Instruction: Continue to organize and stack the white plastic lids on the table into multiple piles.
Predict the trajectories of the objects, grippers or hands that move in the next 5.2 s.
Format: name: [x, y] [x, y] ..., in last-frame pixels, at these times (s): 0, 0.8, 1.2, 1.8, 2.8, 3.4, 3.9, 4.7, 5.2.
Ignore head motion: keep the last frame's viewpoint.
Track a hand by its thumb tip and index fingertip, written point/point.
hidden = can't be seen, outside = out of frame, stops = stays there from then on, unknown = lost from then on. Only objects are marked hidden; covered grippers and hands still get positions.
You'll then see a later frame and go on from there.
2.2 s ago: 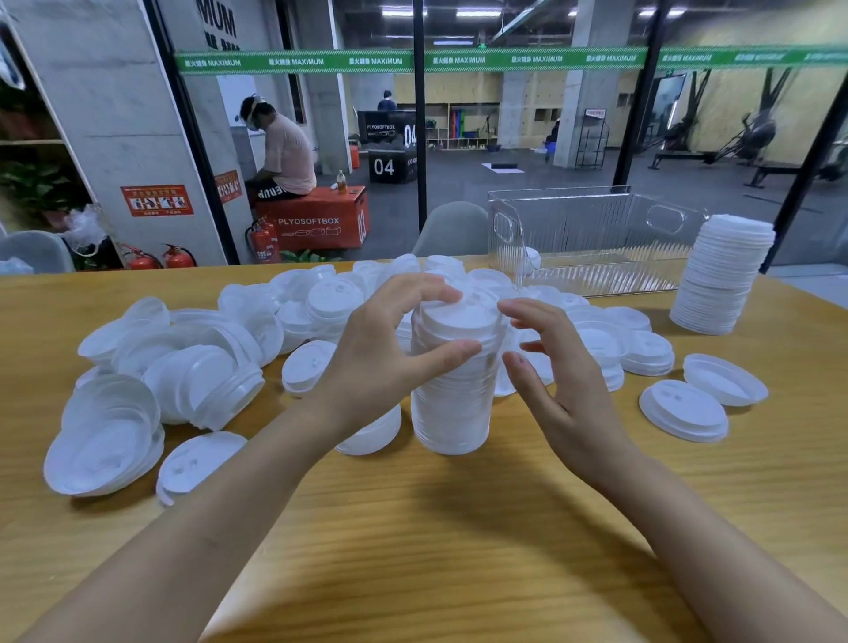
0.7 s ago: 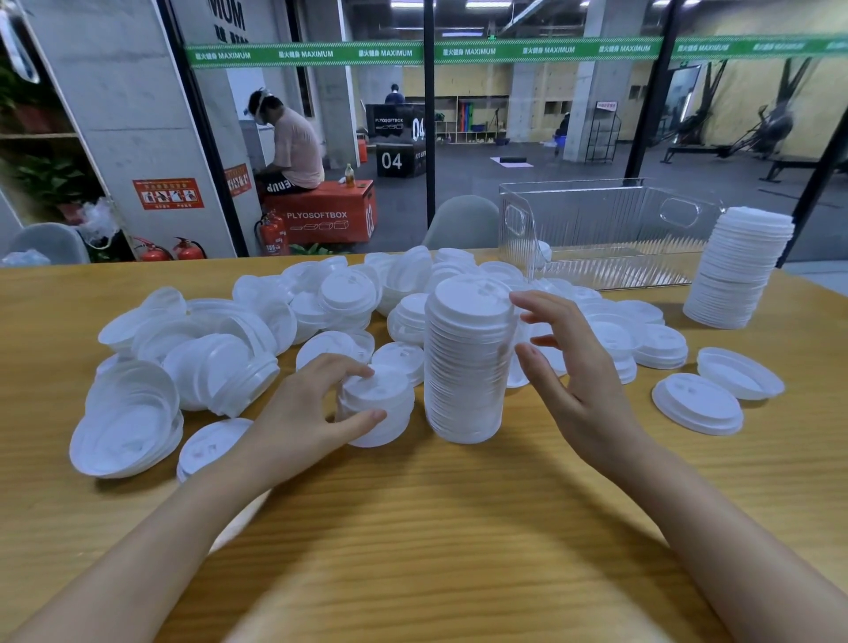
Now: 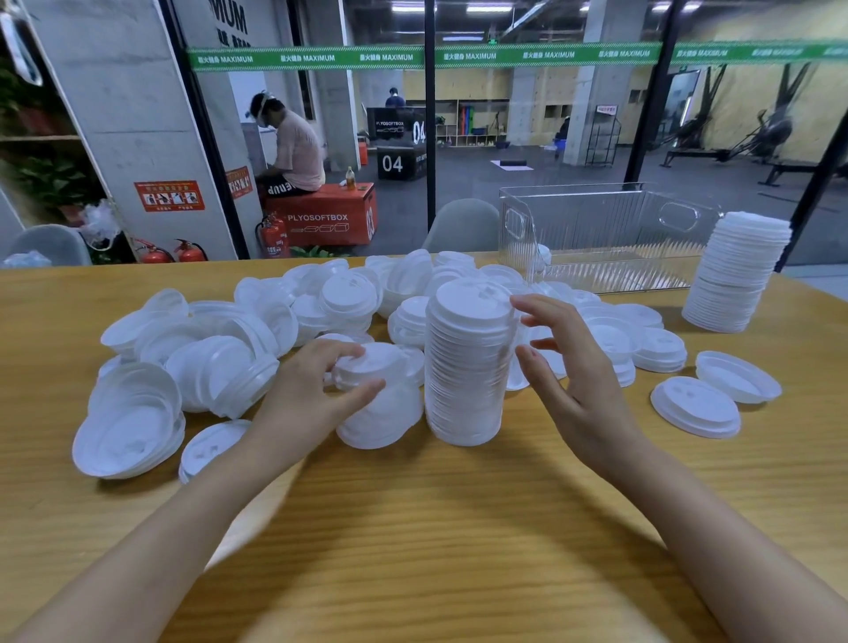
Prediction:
tall stack of white lids: [468, 363] [468, 363] [468, 363] [468, 363] [468, 363] [468, 363] [468, 363] [476, 356] [626, 355]
white plastic lid: [368, 362] [475, 293] [473, 296] [475, 294] [475, 294] hidden hidden hidden hidden
white plastic lid: [375, 414] [375, 414] [375, 414] [375, 414] [428, 269] [478, 289] [475, 290] hidden hidden
left hand: [381, 380]/[370, 350] [482, 323]/[470, 280] [481, 323]/[472, 285] [403, 383]/[391, 337] [432, 288]/[421, 247] [480, 303]/[480, 279] [466, 362]/[447, 275] [469, 435]/[424, 319] [630, 452]/[576, 300]
right hand: [521, 344]/[512, 301] [525, 342]/[523, 287] [521, 343]/[513, 297] [513, 350]/[511, 299] [522, 347]/[536, 285] [525, 344]/[534, 282] [502, 360]/[514, 284] [457, 441]/[514, 321] [591, 441]/[667, 324]

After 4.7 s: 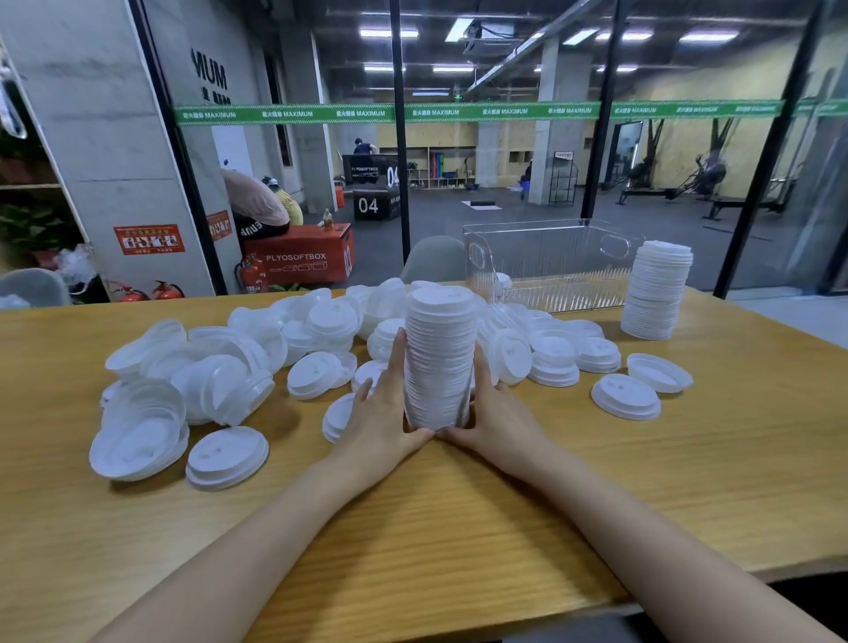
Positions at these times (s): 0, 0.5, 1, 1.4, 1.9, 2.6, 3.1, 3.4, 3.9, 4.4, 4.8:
tall stack of white lids: [440, 358] [550, 348] [696, 314] [740, 305] [701, 311] [689, 312] stops
short stack of white lids: [341, 419] [341, 419] [341, 419] [341, 419] [341, 419] [341, 419] [341, 419] [341, 419] [341, 419] [341, 419] [361, 425]
left hand: [439, 427]/[397, 329] [563, 426]/[513, 307] [742, 393]/[685, 267] [763, 365]/[729, 266] [694, 359]/[672, 282] [670, 351]/[664, 289] [614, 342]/[620, 318] [555, 358]/[559, 338] [393, 406]/[393, 382] [369, 423]/[365, 374] [376, 439]/[370, 379]
right hand: [428, 431]/[471, 330] [537, 423]/[587, 326] [672, 390]/[735, 299] [718, 370]/[773, 298] [686, 360]/[737, 302] [681, 360]/[723, 316] [685, 368]/[714, 321] [634, 370]/[641, 327] [434, 398]/[431, 357] [430, 395]/[424, 363] [416, 404]/[416, 386]

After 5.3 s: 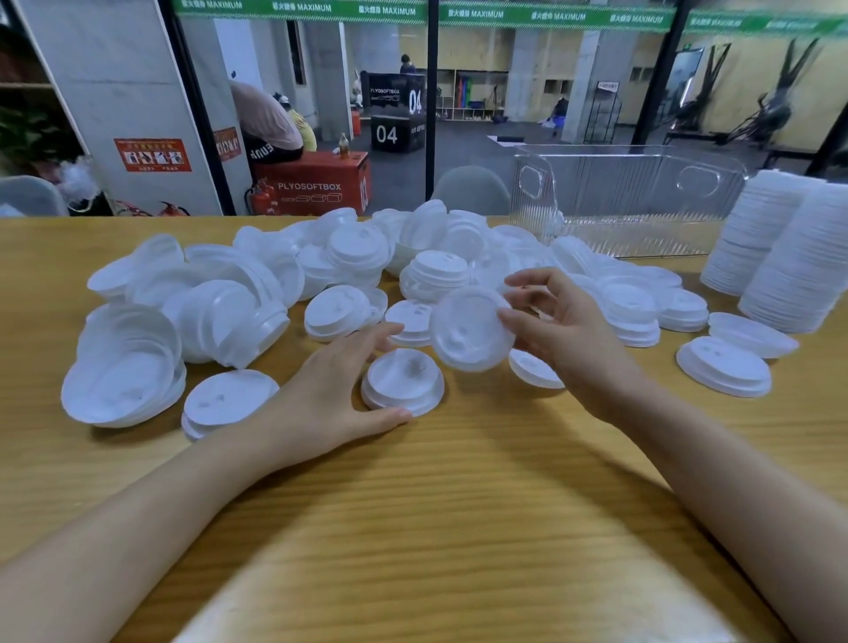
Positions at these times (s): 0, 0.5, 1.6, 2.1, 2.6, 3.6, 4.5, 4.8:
short stack of white lids: [403, 383] [424, 395] [434, 406] [431, 400] [433, 398] [432, 404] [428, 389] [428, 390]
white plastic lid: [472, 329] [484, 340] [431, 385] [430, 385] [431, 385] hidden hidden hidden
white plastic lid: hidden [477, 333] [477, 333] [477, 333] [479, 315] [429, 383] stops
white plastic lid: [535, 369] [535, 369] [535, 369] [535, 369] [535, 369] [535, 369] [530, 346] [534, 354]
left hand: [416, 416]/[407, 325] [421, 431]/[422, 340] [429, 437]/[418, 324] [428, 432]/[422, 330] [431, 433]/[421, 328] [421, 434]/[408, 319] [421, 431]/[414, 327] [423, 430]/[415, 328]
right hand: [497, 313]/[502, 289] [481, 360]/[483, 320] [442, 424]/[443, 372] [480, 343]/[489, 300] [482, 334]/[486, 308] [441, 420]/[449, 376] [534, 330]/[539, 318] [560, 346]/[563, 334]

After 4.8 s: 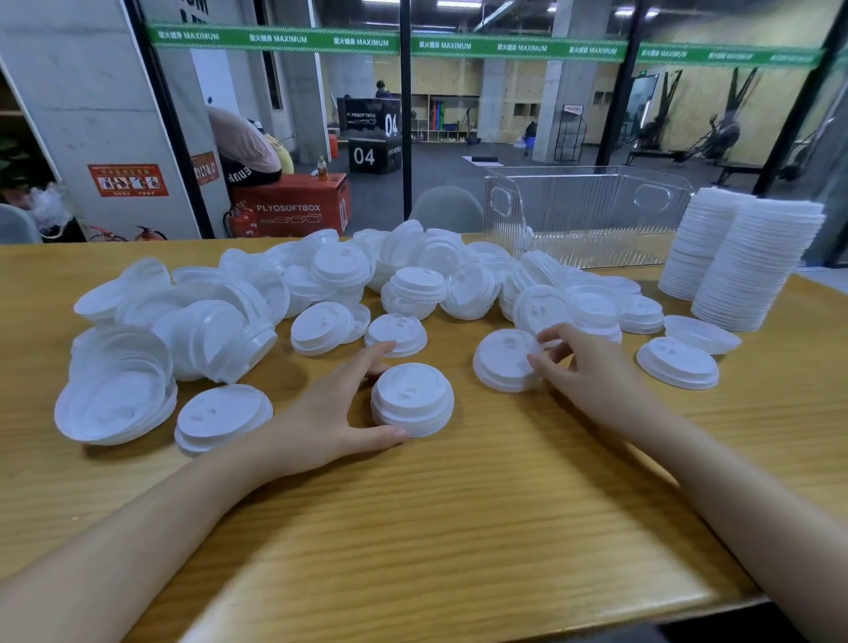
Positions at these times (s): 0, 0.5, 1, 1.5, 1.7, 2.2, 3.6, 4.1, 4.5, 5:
short stack of white lids: [412, 399] [414, 399] [410, 408] [411, 410] [412, 407] [413, 400] [468, 372] [469, 371] [469, 368] [458, 360]
white plastic lid: [509, 359] [491, 359] [415, 379] [411, 383] [413, 381] [413, 383] hidden hidden hidden hidden
white plastic lid: [543, 310] [543, 310] [543, 310] [543, 310] [543, 310] [543, 310] [483, 331] [470, 348] [470, 352] [459, 345]
left hand: [407, 433]/[397, 339] [408, 434]/[398, 340] [406, 434]/[387, 330] [408, 436]/[393, 332] [407, 436]/[395, 334] [415, 434]/[409, 350] [457, 399]/[450, 313] [459, 399]/[454, 318] [459, 383]/[463, 346] [450, 376]/[453, 341]
right hand: [530, 350]/[534, 340] [491, 372]/[496, 333] [430, 401]/[420, 372] [421, 403]/[409, 374] [421, 400]/[409, 375] [435, 394]/[421, 354] [488, 358]/[474, 329] [475, 374]/[461, 347] [499, 339]/[485, 309] [498, 280]/[510, 250]

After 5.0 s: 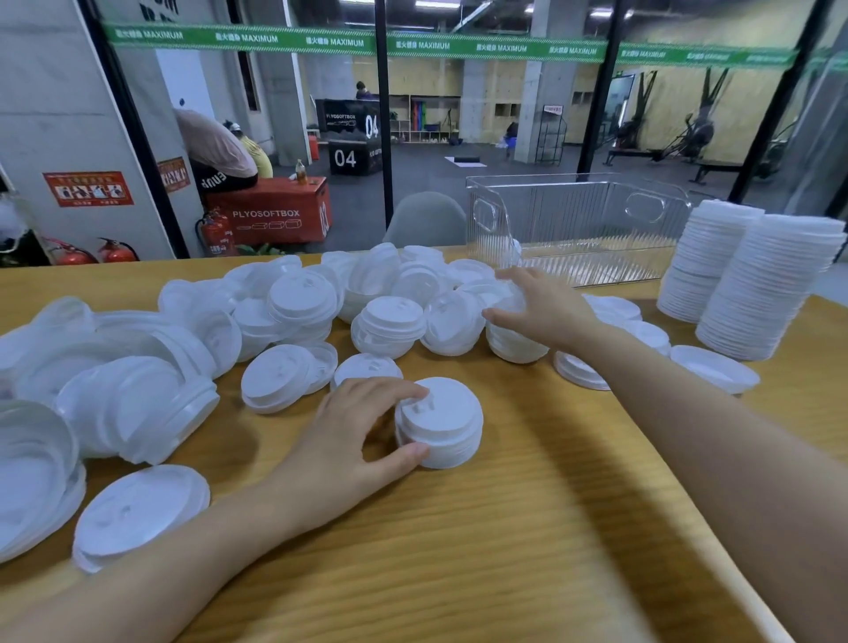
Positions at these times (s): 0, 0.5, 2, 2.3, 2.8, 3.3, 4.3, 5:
short stack of white lids: [439, 423] [459, 448] [465, 480] [465, 482] [467, 460] [467, 462] [468, 470] [470, 460]
white plastic lid: [439, 408] [459, 432] hidden hidden hidden hidden hidden hidden
small bunch of nested white lids: [515, 325] [539, 392] [555, 422] stops
white plastic lid: hidden hidden [471, 428] [475, 419] [521, 381] [521, 382] [469, 438] [469, 437]
left hand: [429, 448]/[432, 396] [440, 474]/[451, 408] [449, 501]/[451, 385] [452, 503]/[453, 386] [470, 498]/[467, 402] [464, 498]/[461, 411] stops
right hand: [483, 310]/[496, 274] [550, 364]/[533, 334] [482, 459]/[467, 410] [483, 450]/[471, 403] [531, 396]/[520, 359] [531, 397]/[520, 360] [479, 467]/[465, 421] [546, 367]/[551, 364]

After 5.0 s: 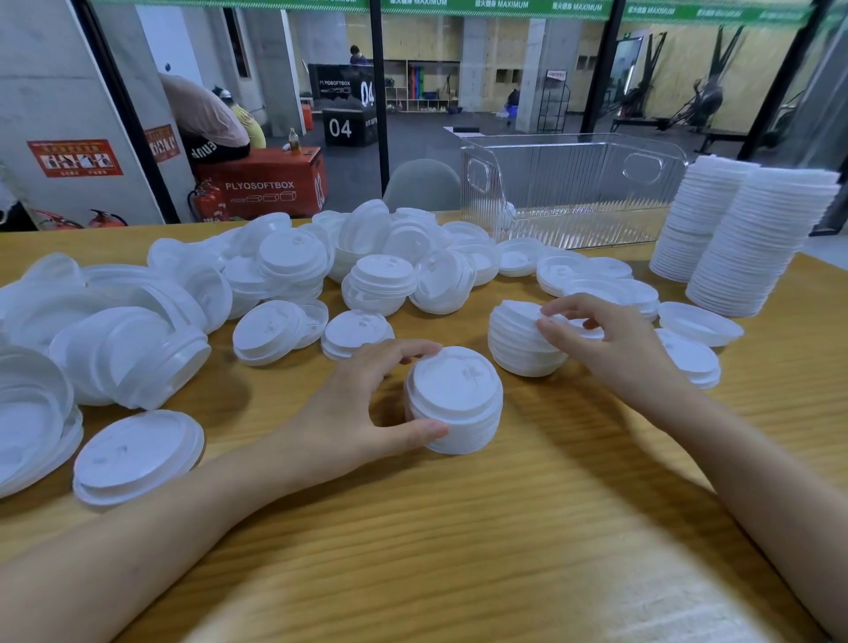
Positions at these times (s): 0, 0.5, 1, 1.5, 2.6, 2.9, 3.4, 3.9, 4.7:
white plastic lid: [529, 320] [477, 342] [457, 373] [456, 375] [457, 376] [456, 377] hidden hidden hidden
white plastic lid: hidden hidden hidden hidden [535, 344] [535, 343] [489, 338] [456, 372] [452, 368]
white plastic lid: hidden hidden hidden hidden hidden hidden [554, 348] [554, 348] [535, 343]
left hand: [447, 432]/[446, 353] [446, 431]/[436, 325] [443, 421]/[440, 341] [444, 423]/[443, 348] [445, 421]/[446, 349] [444, 420]/[445, 349] [445, 424]/[435, 322] [444, 422]/[436, 324] [441, 413]/[444, 347]
right hand: [533, 317]/[538, 314] [506, 365]/[499, 334] [481, 401]/[473, 367] [536, 316]/[542, 297] [527, 339]/[531, 304] [525, 377]/[517, 322] [508, 362]/[495, 325] [466, 405]/[450, 364] [520, 360]/[525, 316]

